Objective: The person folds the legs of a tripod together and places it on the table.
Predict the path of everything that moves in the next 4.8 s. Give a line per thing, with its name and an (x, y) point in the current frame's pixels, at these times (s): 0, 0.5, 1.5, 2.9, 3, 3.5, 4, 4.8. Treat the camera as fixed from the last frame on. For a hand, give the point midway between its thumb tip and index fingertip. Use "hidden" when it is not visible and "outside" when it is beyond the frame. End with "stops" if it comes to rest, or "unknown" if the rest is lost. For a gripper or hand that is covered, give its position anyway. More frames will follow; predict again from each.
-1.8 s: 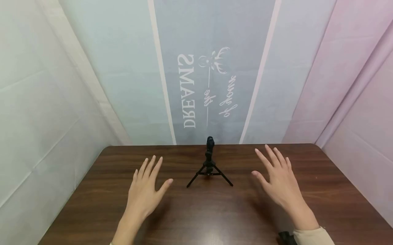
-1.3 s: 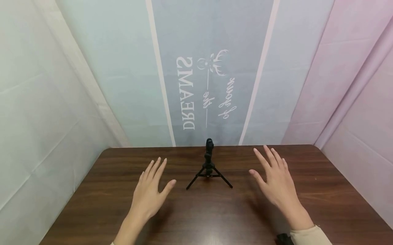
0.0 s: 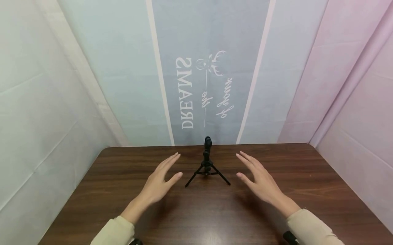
left hand: (183, 165) (189, 160) (200, 149) (209, 145) (210, 145) (215, 144) stops
right hand: (241, 166) (233, 165) (228, 166) (228, 180) (228, 181) (229, 184) stops

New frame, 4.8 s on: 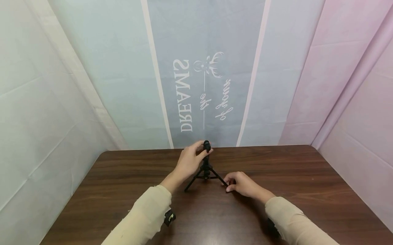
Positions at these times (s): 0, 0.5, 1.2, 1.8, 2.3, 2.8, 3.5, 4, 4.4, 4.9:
right hand: (227, 190) (228, 190) (228, 190) (226, 188) (225, 188) (225, 189) (223, 187) (220, 185) (219, 183) (215, 182)

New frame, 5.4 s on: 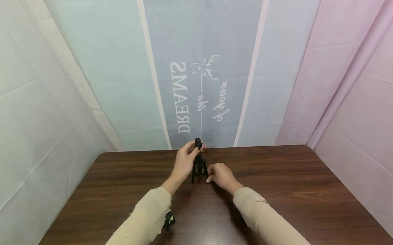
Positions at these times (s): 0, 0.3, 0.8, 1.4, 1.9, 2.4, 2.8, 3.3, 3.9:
small black tripod: (199, 161) (199, 161) (198, 162) (195, 160) (191, 158) (192, 160) (194, 162) (194, 164) (195, 165)
left hand: (206, 145) (205, 145) (204, 145) (192, 142) (180, 143) (178, 150) (178, 157) (178, 162) (178, 168)
right hand: (210, 181) (209, 181) (209, 181) (208, 176) (213, 175) (220, 172) (225, 168) (227, 166) (228, 166)

